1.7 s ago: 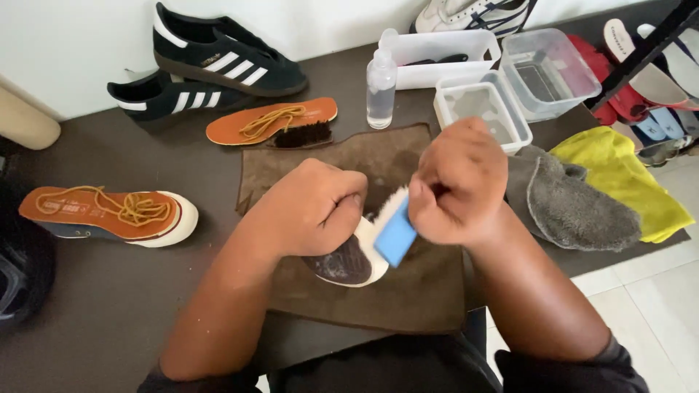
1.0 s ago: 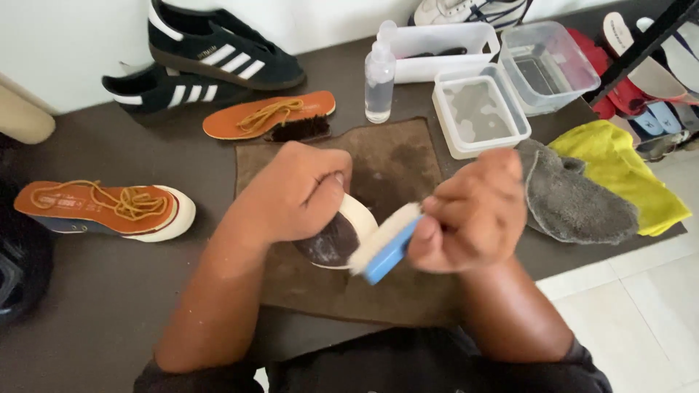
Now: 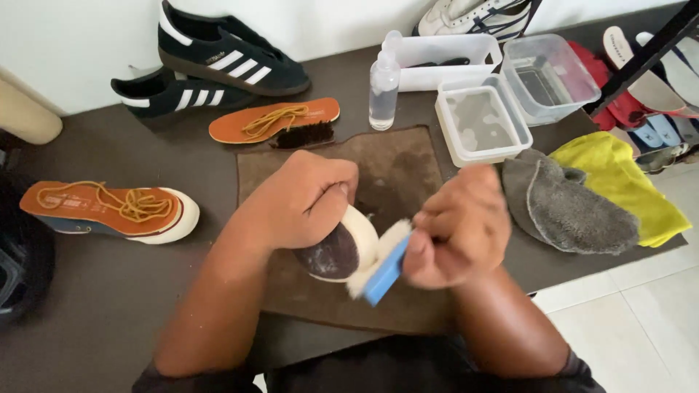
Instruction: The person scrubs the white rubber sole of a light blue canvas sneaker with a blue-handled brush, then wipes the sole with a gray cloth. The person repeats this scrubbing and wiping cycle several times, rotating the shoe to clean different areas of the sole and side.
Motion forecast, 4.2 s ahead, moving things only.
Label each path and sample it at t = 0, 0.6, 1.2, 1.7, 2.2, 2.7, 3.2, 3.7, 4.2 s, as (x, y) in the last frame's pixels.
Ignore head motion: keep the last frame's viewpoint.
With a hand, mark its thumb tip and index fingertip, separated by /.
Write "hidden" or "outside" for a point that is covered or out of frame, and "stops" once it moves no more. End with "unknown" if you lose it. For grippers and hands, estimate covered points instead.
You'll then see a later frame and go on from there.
light blue canvas sneaker: (339, 247) (344, 250) (353, 254) (348, 255) (361, 259) (349, 247) (355, 245) (347, 237) (332, 225)
blue and red scrub brush: (389, 262) (395, 254) (413, 246) (389, 278) (406, 221) (388, 260) (407, 266) (437, 201) (415, 162)
left hand: (339, 185)/(337, 211) (347, 189)/(346, 214) (351, 196)/(350, 220) (352, 195)/(349, 218) (363, 202)/(357, 225) (357, 193)/(354, 217) (349, 185)/(347, 213) (336, 179)/(334, 208) (318, 166)/(318, 193)
right hand: (409, 241)/(417, 232) (416, 233)/(426, 232) (422, 219)/(427, 219) (407, 225)/(416, 230) (404, 184)/(423, 198) (414, 207)/(423, 214) (414, 256)/(431, 252) (465, 176)/(471, 192) (431, 180)/(430, 180)

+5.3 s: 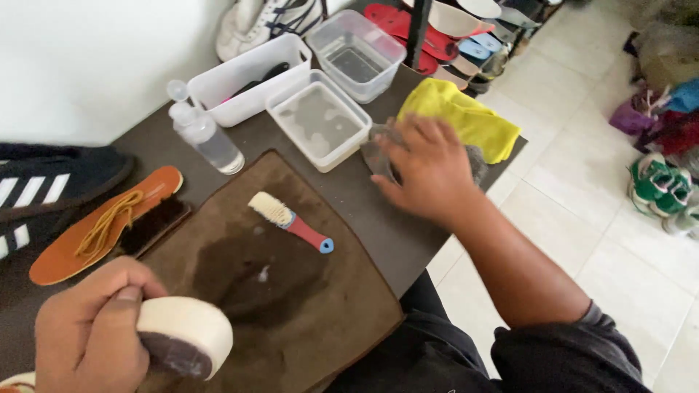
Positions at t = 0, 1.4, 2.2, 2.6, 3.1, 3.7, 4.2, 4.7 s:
light blue canvas sneaker: (183, 338) (210, 370) (189, 354) (177, 344) (187, 333) (198, 321) (169, 349) (138, 379)
gray fluffy cloth: (421, 162) outside outside (134, 289) hidden hidden outside outside
left hand: (134, 298)/(158, 321) (205, 289)/(179, 304) (169, 283)/(179, 290) (126, 281)/(143, 322) (150, 279)/(138, 296) (144, 278)/(117, 308) (134, 292)/(107, 317) (67, 280)/(105, 291)
right hand: (374, 182)/(376, 142) (216, 372)/(186, 305) (170, 390)/(157, 325) (222, 210)/(244, 209) outside/(134, 334) outside/(118, 303) (162, 360)/(161, 309) (113, 366)/(103, 280)

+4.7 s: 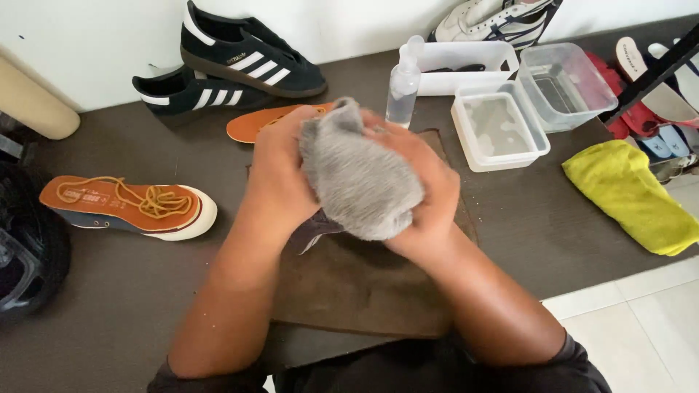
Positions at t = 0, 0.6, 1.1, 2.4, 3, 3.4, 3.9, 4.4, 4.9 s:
light blue canvas sneaker: (317, 227) (319, 190) (309, 182) (329, 152) (356, 187) (356, 192) (356, 186) (352, 175) (372, 157)
gray fluffy cloth: (360, 172) (579, 163) (570, 214) (581, 236) stops
left hand: (323, 132)/(330, 154) (292, 121)/(310, 155) (282, 115)/(302, 144) (234, 75)/(288, 77) (330, 105)/(323, 103) (333, 109)/(323, 105) (338, 135)/(330, 100) (343, 121)/(325, 102) (325, 106)/(352, 76)
right hand: (352, 199)/(375, 140) (536, 163)/(561, 127) (563, 242)/(580, 209) (357, 260)/(392, 170) (366, 288)/(347, 248) (363, 295)/(341, 255) (359, 296)/(339, 249) (353, 263)/(342, 222) (365, 249)/(364, 201)

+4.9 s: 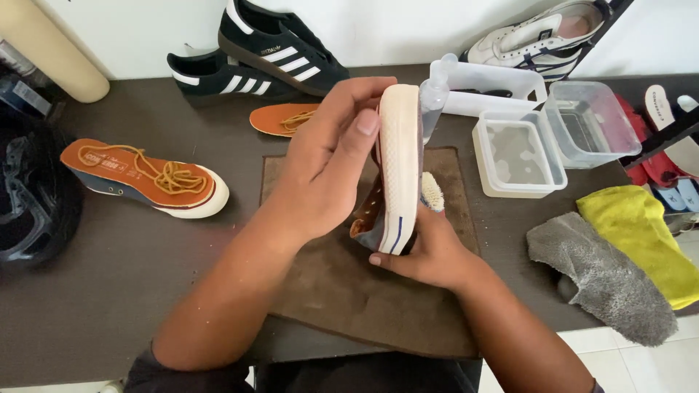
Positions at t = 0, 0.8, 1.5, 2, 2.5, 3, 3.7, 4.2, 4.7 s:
light blue canvas sneaker: (398, 169) (418, 189) (425, 208) (407, 235) (437, 224) (437, 220) (334, 236) (359, 211) (353, 213)
gray fluffy cloth: (598, 273) (598, 273) (597, 234) (434, 184) (542, 193) (579, 258) (598, 275) stops
left hand: (367, 115)/(394, 88) (426, 239)/(437, 107) (430, 249)/(453, 136) (431, 250)/(444, 196) (427, 266)/(470, 164) (412, 268)/(464, 165) (344, 282)/(339, 205) (305, 258)/(312, 213) (303, 258)/(309, 216)
right hand: (373, 258)/(378, 211) (497, 253)/(523, 210) (607, 272)/(644, 232) (424, 211)/(455, 159) (571, 174)/(567, 163) (542, 261)/(577, 231) (407, 228)/(413, 190) (416, 198)/(426, 169) (404, 200)/(411, 168)

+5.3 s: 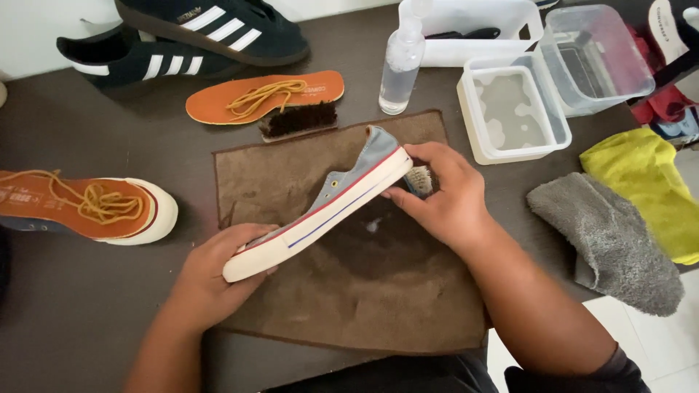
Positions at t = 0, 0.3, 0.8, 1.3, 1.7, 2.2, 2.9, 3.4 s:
light blue canvas sneaker: (328, 210) (335, 218) (337, 220) (337, 212) (332, 200) (324, 205) (317, 209) (322, 211)
left hand: (271, 267)/(271, 232) (259, 255)/(259, 216) (270, 249)/(252, 215) (265, 244)/(241, 223) (264, 255)/(249, 235) (269, 253)/(256, 232) (269, 257)/(256, 235) (271, 262)/(260, 236)
right hand: (388, 189)/(409, 152) (399, 220)/(439, 179) (397, 233)/(442, 193) (405, 219)/(450, 179) (404, 181)/(429, 143) (397, 183)/(408, 148) (399, 186)/(407, 151) (423, 226)/(449, 214)

